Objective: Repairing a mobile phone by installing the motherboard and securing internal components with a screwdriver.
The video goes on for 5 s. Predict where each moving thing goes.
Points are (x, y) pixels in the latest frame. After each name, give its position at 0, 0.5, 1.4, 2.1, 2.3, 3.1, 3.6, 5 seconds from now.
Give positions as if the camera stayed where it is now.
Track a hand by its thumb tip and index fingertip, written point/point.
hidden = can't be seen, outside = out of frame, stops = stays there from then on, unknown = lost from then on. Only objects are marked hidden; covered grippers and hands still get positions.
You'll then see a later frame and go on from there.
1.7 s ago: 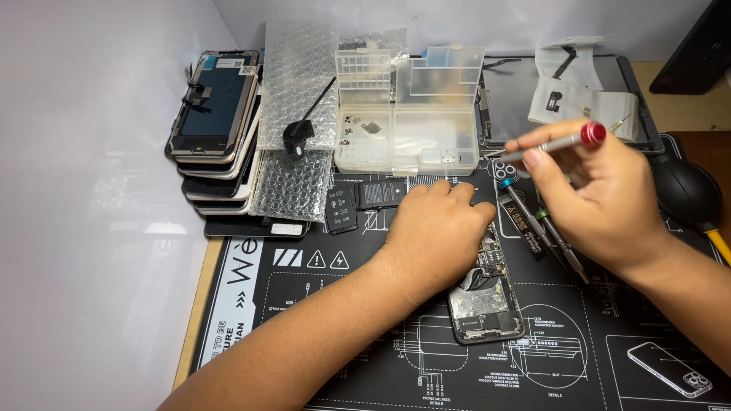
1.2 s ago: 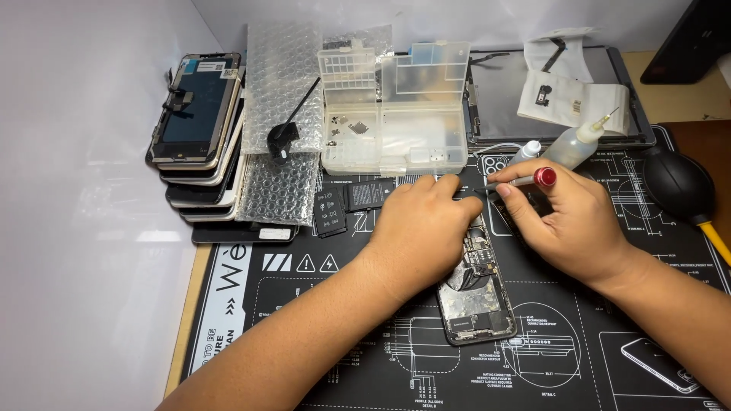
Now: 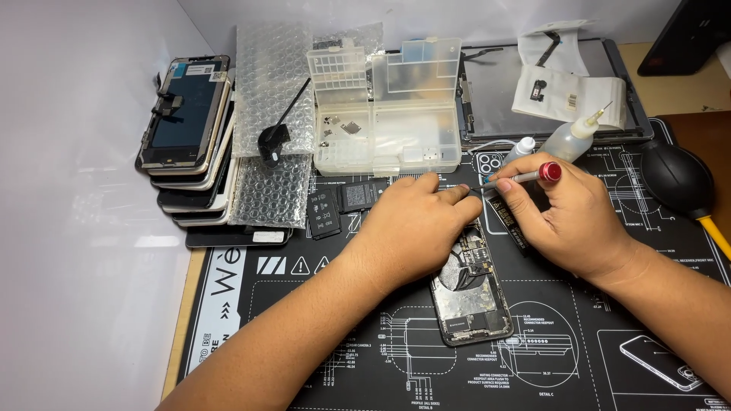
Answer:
silver precision screwdriver with red cap: (522, 178) (538, 164) (531, 164) (536, 167) (533, 168) (511, 219) (522, 212) (541, 175)
left hand: (451, 222)/(458, 215) (437, 224)/(448, 225) (429, 224)/(451, 224) (438, 219)/(454, 220) (442, 218)/(454, 221) (448, 217)/(456, 217) (449, 216)/(457, 215) (439, 220)/(458, 215)
right hand: (504, 181)/(503, 177) (519, 177)/(521, 149) (517, 178)/(544, 116) (522, 175)/(550, 113) (515, 177)/(542, 121) (495, 223)/(490, 215) (504, 215)/(501, 213) (517, 194)/(563, 137)

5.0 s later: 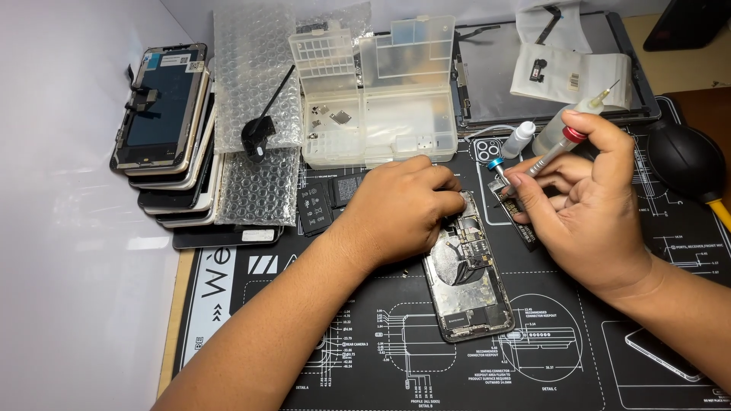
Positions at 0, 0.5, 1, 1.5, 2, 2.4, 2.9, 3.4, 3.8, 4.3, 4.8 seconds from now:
silver precision screwdriver with red cap: (541, 163) (543, 162) (542, 161) (542, 161) (541, 161) (539, 179) (501, 197) (506, 195) (510, 194) (515, 192) (507, 196)
left hand: (435, 213)/(454, 207) (439, 209)/(464, 205) (438, 212)/(465, 206) (436, 212)/(464, 206) (436, 212)/(463, 205) (434, 209)/(464, 207) (434, 210)/(464, 205) (436, 210)/(466, 209) (438, 212)/(464, 208) (441, 210)/(469, 207) (434, 211)/(471, 209)
right hand: (516, 184)/(565, 121) (515, 183)/(564, 120) (514, 180)/(567, 123) (514, 182)/(565, 124) (512, 181)/(562, 123) (511, 197)/(574, 139) (483, 214)/(528, 170) (489, 213)/(536, 167) (490, 211)/(541, 165) (495, 212)/(547, 164) (488, 216)/(534, 169)

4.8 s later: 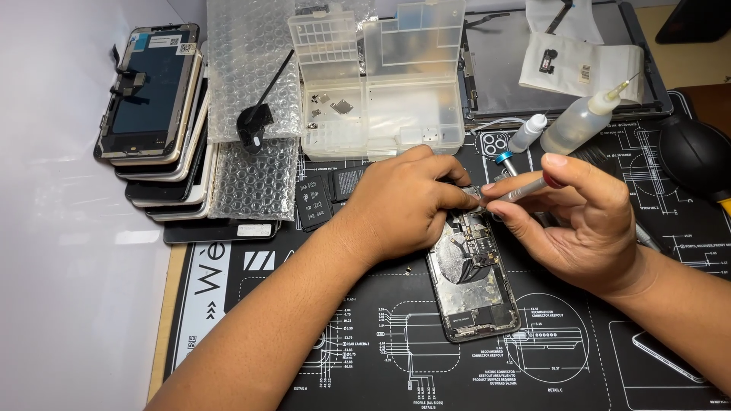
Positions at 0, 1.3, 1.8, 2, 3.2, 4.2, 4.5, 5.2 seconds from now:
silver precision screwdriver with red cap: (520, 192) (503, 194) (498, 198) (498, 199) (490, 203) (529, 152) (521, 152) (551, 158)
left hand: (439, 206)/(477, 205) (438, 205)/(476, 204) (438, 206)/(479, 206) (437, 207)/(475, 206) (444, 193)/(477, 202) (438, 216)/(477, 206) stops
right hand: (497, 212)/(552, 164) (485, 216)/(527, 174) (491, 213)/(517, 173) (487, 210)/(514, 174) (484, 214)/(507, 185) (514, 171)/(560, 124) (512, 168)/(550, 128) (536, 167)/(596, 112)

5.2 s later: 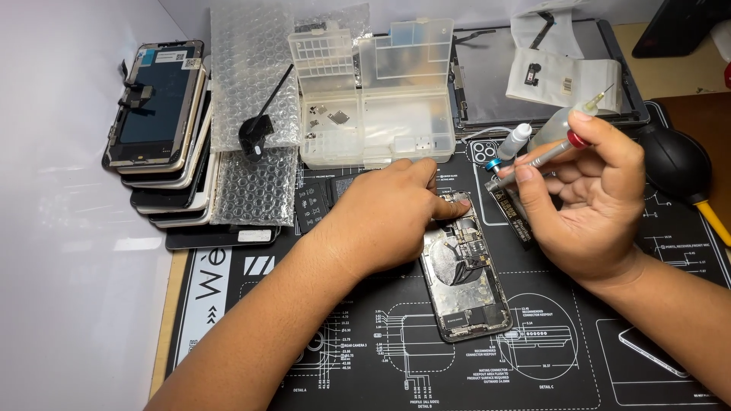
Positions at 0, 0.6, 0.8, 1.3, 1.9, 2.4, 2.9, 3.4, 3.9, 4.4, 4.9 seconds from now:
silver precision screwdriver with red cap: (535, 163) (524, 162) (525, 162) (526, 162) (525, 177) (512, 175) (500, 174) (498, 175) (488, 179) stops
left hand: (427, 224)/(469, 210) (425, 226)/(469, 209) (423, 228)/(469, 209) (425, 226)/(469, 209) (415, 205)/(439, 181) (424, 200)/(452, 198) (426, 203)/(453, 201) (426, 204)/(454, 202) (428, 206)/(455, 204) stops
right hand: (522, 172)/(573, 121) (509, 175)/(539, 111) (510, 172)/(541, 110) (512, 172)/(542, 110) (506, 194)/(558, 144) (495, 193)/(542, 141) (491, 188)/(528, 136) (487, 190)/(524, 139) (478, 196)/(504, 149) (481, 191)/(500, 158) (485, 192)/(500, 158)

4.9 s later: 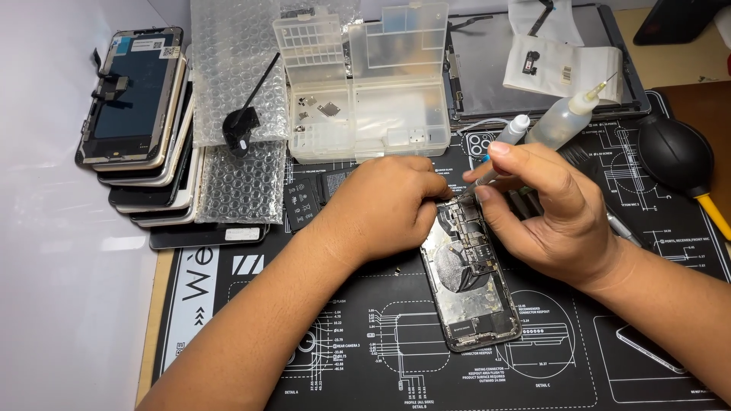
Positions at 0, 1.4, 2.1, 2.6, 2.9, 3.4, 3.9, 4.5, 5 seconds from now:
silver precision screwdriver with red cap: (484, 179) (490, 168) (490, 174) (537, 213) (513, 238) (508, 249) (505, 256) (499, 254) (510, 262)
left hand: (425, 205)/(446, 199) (451, 231)/(439, 231) (449, 207)/(428, 218) (446, 224)/(432, 227) (444, 219)/(433, 221) (420, 198)/(453, 189) (419, 198)/(451, 192) (426, 200)/(447, 196) (422, 198)/(418, 197)
right hand: (481, 187)/(497, 152) (490, 181)/(513, 138) (485, 189)/(508, 146) (515, 208)/(519, 185) (514, 223)/(494, 217) (487, 215)/(464, 212) (479, 219)/(463, 215) (477, 222)/(470, 224) (490, 223)/(476, 223)

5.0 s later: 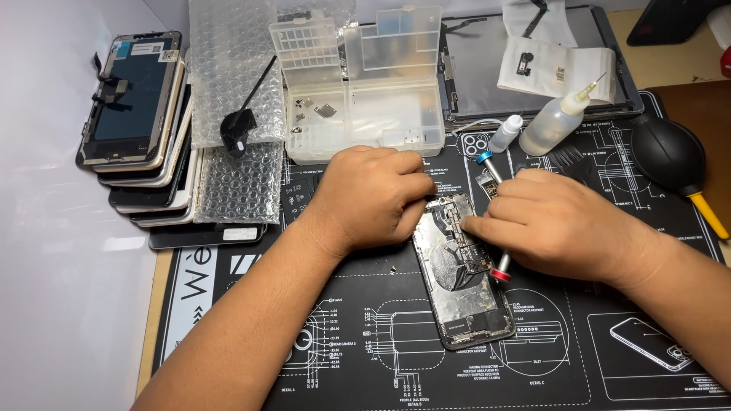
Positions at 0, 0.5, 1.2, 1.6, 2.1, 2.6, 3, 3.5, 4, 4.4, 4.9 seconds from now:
silver precision screwdriver with red cap: (505, 260) (517, 296) (526, 293) (520, 295) (487, 332) (581, 311) (576, 272) (490, 247) (478, 243) (461, 258) (467, 240)
opened phone chassis with exposed internals: (460, 272) (463, 272) (458, 267) (448, 257) (448, 266) stops
left hand: (417, 198)/(413, 196) (407, 220)/(377, 233) (430, 229)/(393, 242) (411, 219)/(407, 229) (417, 225)/(428, 218) (424, 235)/(432, 221) (388, 222)/(392, 226) (394, 252)/(400, 258) (389, 250)/(391, 250) (379, 237)/(387, 238) (383, 241)/(389, 241)
right hand: (484, 222)/(471, 222) (498, 272)/(505, 273) (510, 277)/(506, 277) (483, 283)/(487, 273) (457, 306)/(469, 297) (552, 303)/(521, 282) (587, 304)/(553, 259) (486, 262)/(485, 247) (487, 257)/(469, 223) (472, 276)/(458, 248) (482, 261)/(460, 230)

